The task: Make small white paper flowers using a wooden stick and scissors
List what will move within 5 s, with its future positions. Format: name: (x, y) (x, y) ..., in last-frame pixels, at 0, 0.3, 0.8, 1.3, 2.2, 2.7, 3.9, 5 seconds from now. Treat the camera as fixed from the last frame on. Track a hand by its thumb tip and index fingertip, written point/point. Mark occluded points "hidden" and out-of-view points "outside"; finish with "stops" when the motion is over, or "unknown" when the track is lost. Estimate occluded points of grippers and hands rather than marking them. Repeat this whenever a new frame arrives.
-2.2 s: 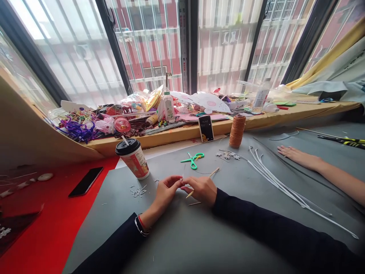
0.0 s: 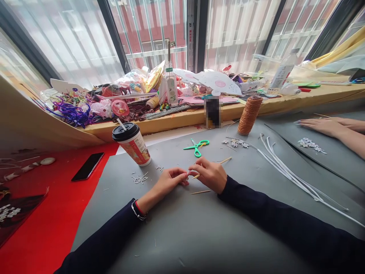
long wooden stick: (212, 168) (213, 168) (211, 170) (219, 175) (226, 169) (223, 166) (222, 167) (220, 172)
small white paper strip flower: (188, 174) (184, 174) (185, 183) (184, 180) (183, 180) (188, 182) (184, 186) (183, 183)

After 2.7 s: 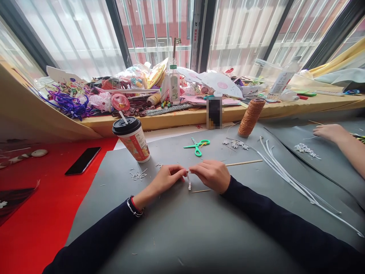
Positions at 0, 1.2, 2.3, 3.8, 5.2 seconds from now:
long wooden stick: (225, 165) (224, 166) (222, 171) (223, 169) (220, 173)

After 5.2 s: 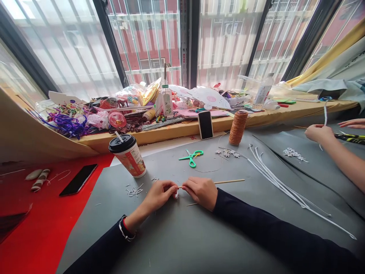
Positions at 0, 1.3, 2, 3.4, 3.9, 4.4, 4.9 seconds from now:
long wooden stick: (213, 183) (208, 182) (199, 184) (198, 180) (212, 177) (214, 177) (216, 175)
small white paper strip flower: (177, 193) (177, 189) (174, 190) (179, 181) (179, 178) (180, 179) (180, 181)
left hand: (178, 186)/(179, 194) (178, 185)/(179, 189) (174, 183)/(175, 189) (179, 177)/(181, 180) (177, 175)/(181, 173) (178, 175)/(182, 172) (180, 180)/(183, 180)
right hand: (184, 188)/(185, 188) (186, 186)/(185, 185) (197, 129)/(212, 124) (188, 184)/(182, 178) (192, 176)/(184, 170) (192, 177)/(184, 172) (193, 180)/(185, 175)

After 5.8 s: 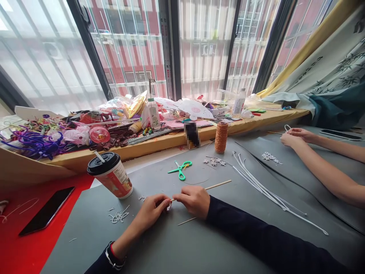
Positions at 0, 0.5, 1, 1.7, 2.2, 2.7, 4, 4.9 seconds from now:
long wooden stick: (202, 190) (204, 190) (202, 192) (202, 192) (201, 192) (199, 191) (198, 194) (192, 195)
left hand: (171, 199)/(171, 207) (171, 200)/(173, 206) (170, 205)/(171, 208) (168, 205)/(170, 207) (167, 204)/(171, 199) (165, 205)/(170, 198) (167, 201)/(169, 195) (168, 207)/(169, 203)
right hand: (179, 199)/(174, 198) (178, 201)/(176, 198) (181, 202)/(173, 201) (182, 203)/(172, 200) (180, 199)/(174, 197) (178, 198)/(173, 195) (174, 208)/(170, 204) (176, 203)/(172, 200)

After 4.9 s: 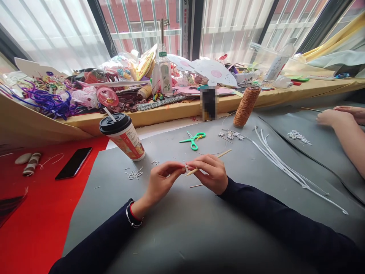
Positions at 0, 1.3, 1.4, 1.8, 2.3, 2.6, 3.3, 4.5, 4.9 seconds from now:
long wooden stick: (209, 162) (206, 168) (205, 167) (204, 163) (208, 162) (211, 165) (204, 163) (206, 148) (253, 120)
small white paper strip flower: (186, 167) (187, 170) (186, 170) (183, 168) (184, 167) (186, 171) (186, 169) (187, 175) (185, 171)
left hand: (184, 170)/(184, 167) (186, 172)/(188, 169) (185, 170)/(185, 166) (182, 166)/(183, 164) (181, 171)/(184, 166) (183, 175)/(186, 172) (187, 172)/(188, 170) (186, 176)/(188, 174) (182, 174)/(188, 176)
right hand: (191, 168)/(187, 165) (185, 176)/(190, 182) (184, 178)/(189, 179) (189, 168)/(183, 163) (189, 170)/(185, 166) (191, 174)/(188, 170) (188, 169)/(188, 168) (204, 150)/(196, 139) (218, 120)/(215, 114)

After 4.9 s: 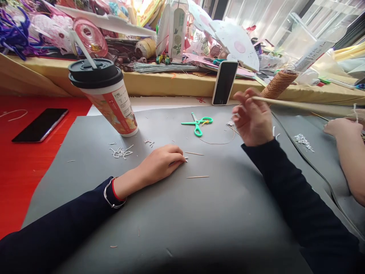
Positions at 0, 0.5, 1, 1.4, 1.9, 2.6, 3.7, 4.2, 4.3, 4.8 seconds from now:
long wooden stick: (305, 107) (217, 103) (230, 120) (231, 120) (237, 124) (239, 131) (238, 108) (247, 122) (249, 123) (243, 104)
right hand: (247, 100)/(245, 91) (188, 149)/(190, 153) (189, 154)/(190, 156) (189, 155)/(190, 156) (189, 157)/(193, 159) (189, 158)/(192, 162) (192, 150)/(194, 156) (188, 156)/(190, 160) (188, 157)/(190, 160) (189, 152)/(190, 157)

